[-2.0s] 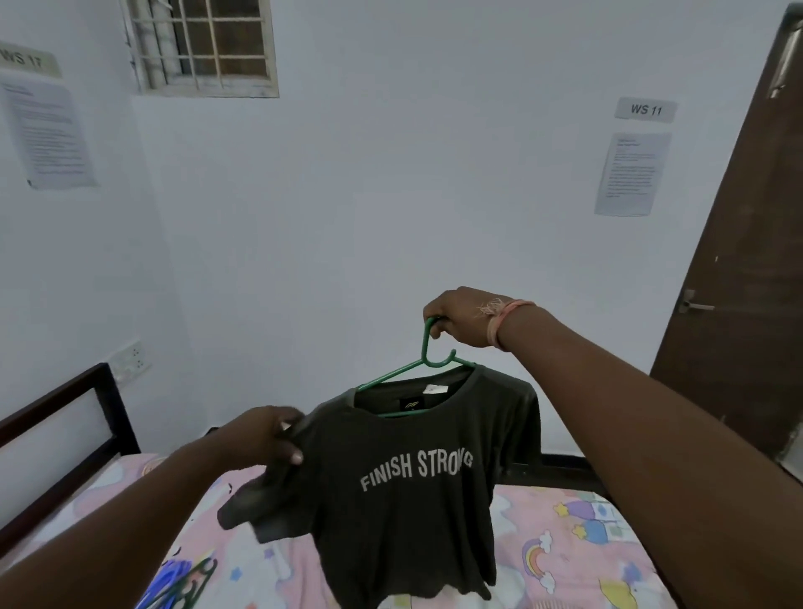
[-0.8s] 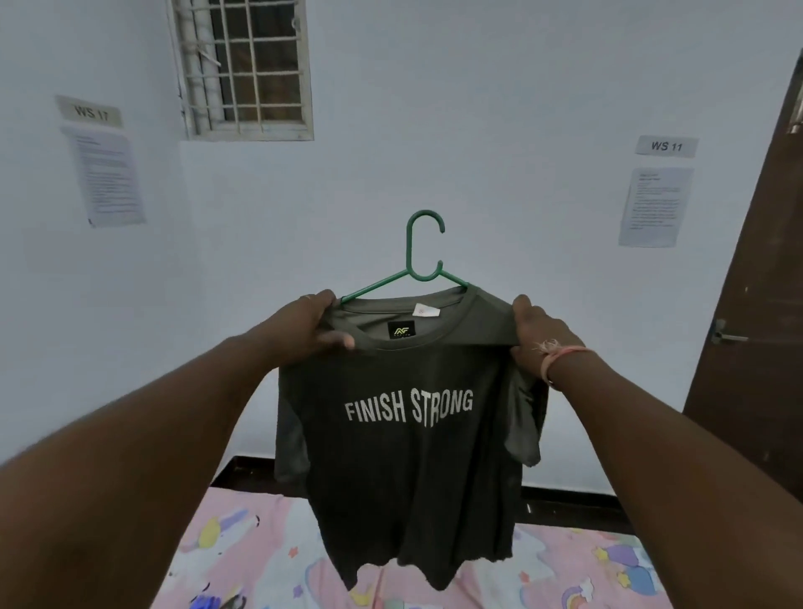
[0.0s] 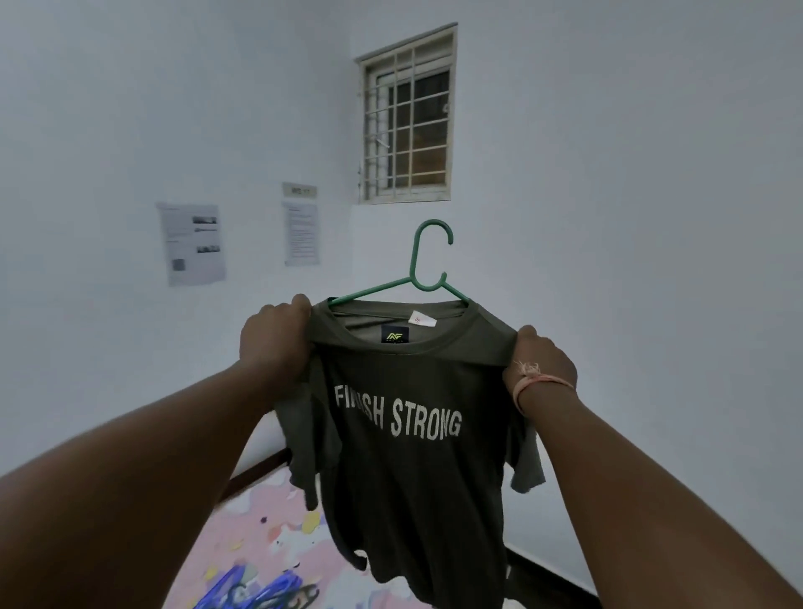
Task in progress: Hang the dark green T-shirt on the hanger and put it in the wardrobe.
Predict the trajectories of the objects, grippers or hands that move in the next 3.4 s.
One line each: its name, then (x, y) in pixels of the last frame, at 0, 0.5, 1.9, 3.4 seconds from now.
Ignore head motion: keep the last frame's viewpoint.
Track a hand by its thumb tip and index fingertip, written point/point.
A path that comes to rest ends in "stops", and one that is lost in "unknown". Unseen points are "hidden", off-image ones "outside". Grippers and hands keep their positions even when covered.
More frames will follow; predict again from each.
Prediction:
dark green printed T-shirt: (408, 439) (221, 486) hidden hidden
bright green plastic hanger: (418, 281) (207, 253) hidden hidden
left hand: (294, 330)/(296, 321) outside unknown
right hand: (524, 357)/(525, 345) (367, 337)/(362, 329) unknown

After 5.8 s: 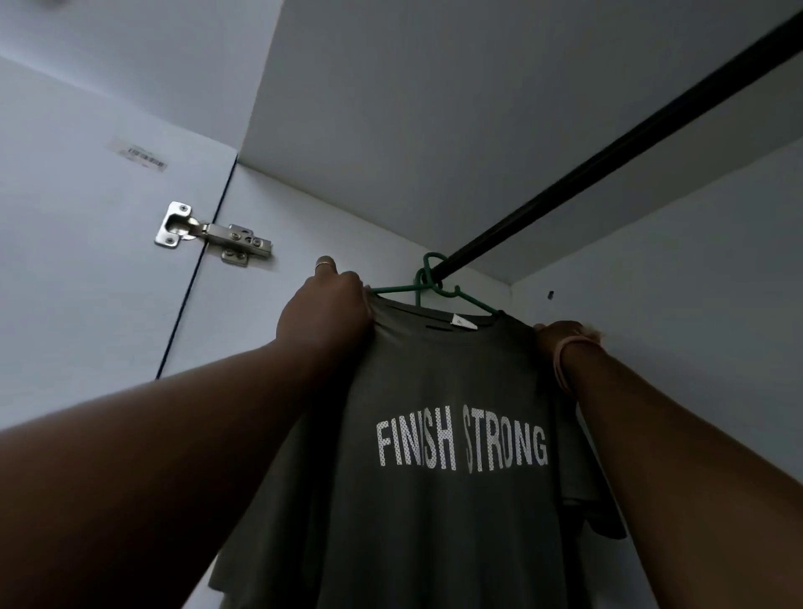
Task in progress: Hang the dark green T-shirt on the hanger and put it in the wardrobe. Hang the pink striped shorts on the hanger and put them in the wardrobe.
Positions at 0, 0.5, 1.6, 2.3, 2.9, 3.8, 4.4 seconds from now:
dark green printed T-shirt: (445, 471) (421, 511) (420, 523) (215, 541) hidden hidden hidden
bright green plastic hanger: (435, 288) (423, 321) (422, 319) hidden hidden hidden hidden
left hand: (361, 281)/(348, 303) (359, 334)/(347, 342) (337, 324)/(329, 333) outside unknown
right hand: (541, 330)/(562, 334) (503, 367)/(502, 371) (469, 364)/(491, 364) outside unknown

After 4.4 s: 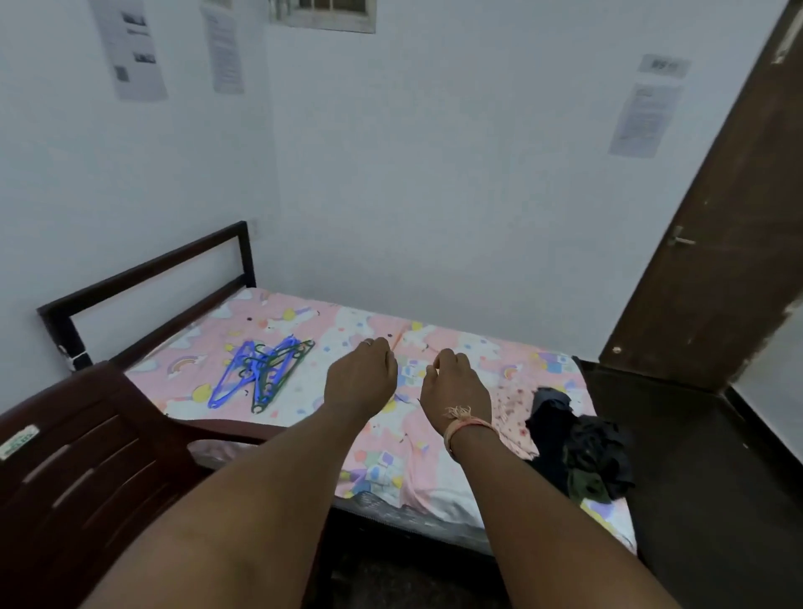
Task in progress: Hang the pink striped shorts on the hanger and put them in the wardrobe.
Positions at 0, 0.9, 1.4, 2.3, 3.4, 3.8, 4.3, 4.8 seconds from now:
dark green plastic hanger: (289, 367) (289, 367) (289, 367) (290, 362) (357, 384) (359, 396) stops
left hand: (386, 351)/(382, 361) (316, 309)/(315, 319) (303, 353)/(304, 359) (277, 404)/(268, 392) (338, 399)/(344, 395) (345, 403)/(341, 403) (405, 388)/(406, 387) (486, 405)/(485, 405)
right hand: (432, 366)/(440, 366) (338, 303)/(340, 302) (320, 349)/(325, 354) (272, 392)/(271, 383) (347, 410)/(343, 412) (369, 411)/(366, 413) (422, 395)/(420, 394) (501, 410)/(512, 404)

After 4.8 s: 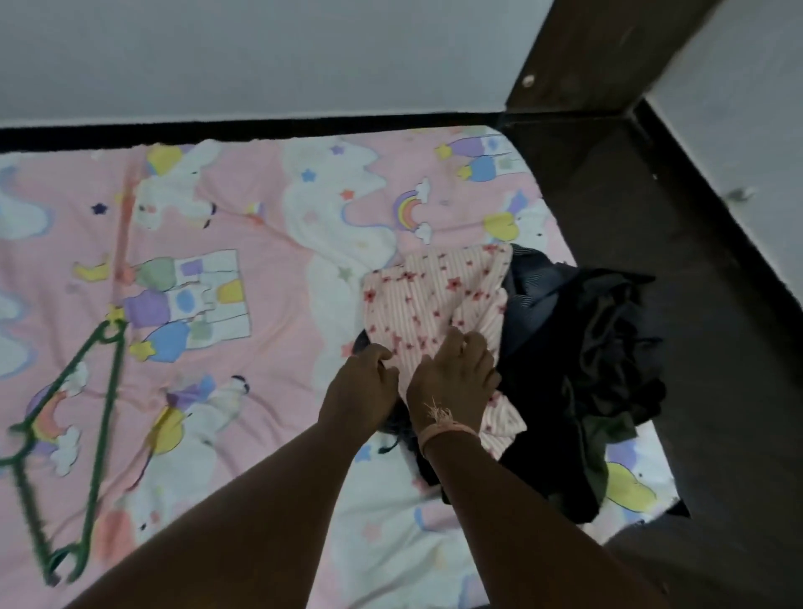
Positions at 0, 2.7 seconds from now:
pink striped floral shorts: (437, 320) (377, 241)
navy pinstriped garment: (533, 326) (428, 312)
left hand: (393, 367)/(391, 359) (396, 357)/(343, 330)
right hand: (431, 365)/(453, 341) (482, 420)/(480, 407)

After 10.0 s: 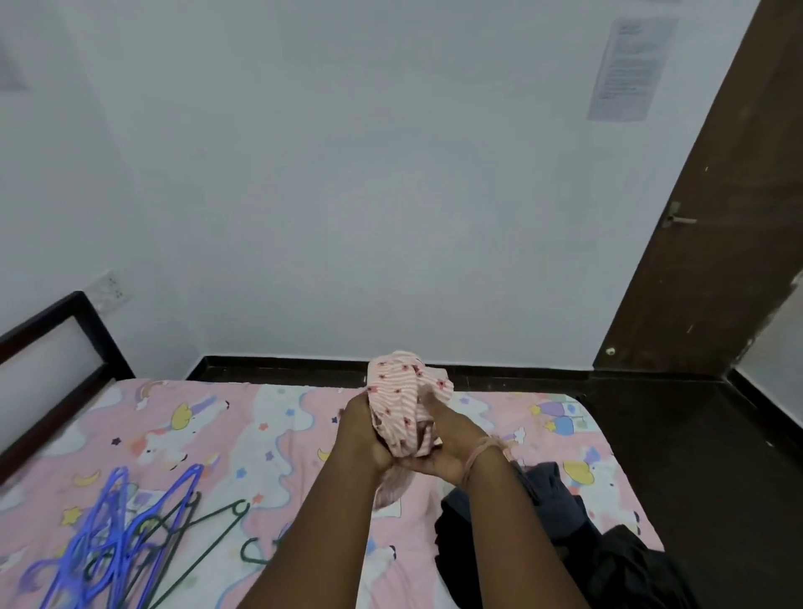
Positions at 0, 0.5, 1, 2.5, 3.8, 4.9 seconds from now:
pink striped floral shorts: (401, 404) (376, 414) (419, 482) (360, 350) (365, 432) (344, 386)
left hand: (378, 392)/(390, 392) (349, 403)/(352, 398) (405, 417)/(407, 406) (218, 265)/(208, 266) (352, 312)/(370, 309) (329, 265)/(325, 252)
right hand: (418, 385)/(404, 415) (412, 403)/(399, 385) (393, 348)/(399, 364) (469, 253)/(470, 276) (371, 315)/(368, 337) (423, 234)/(385, 217)

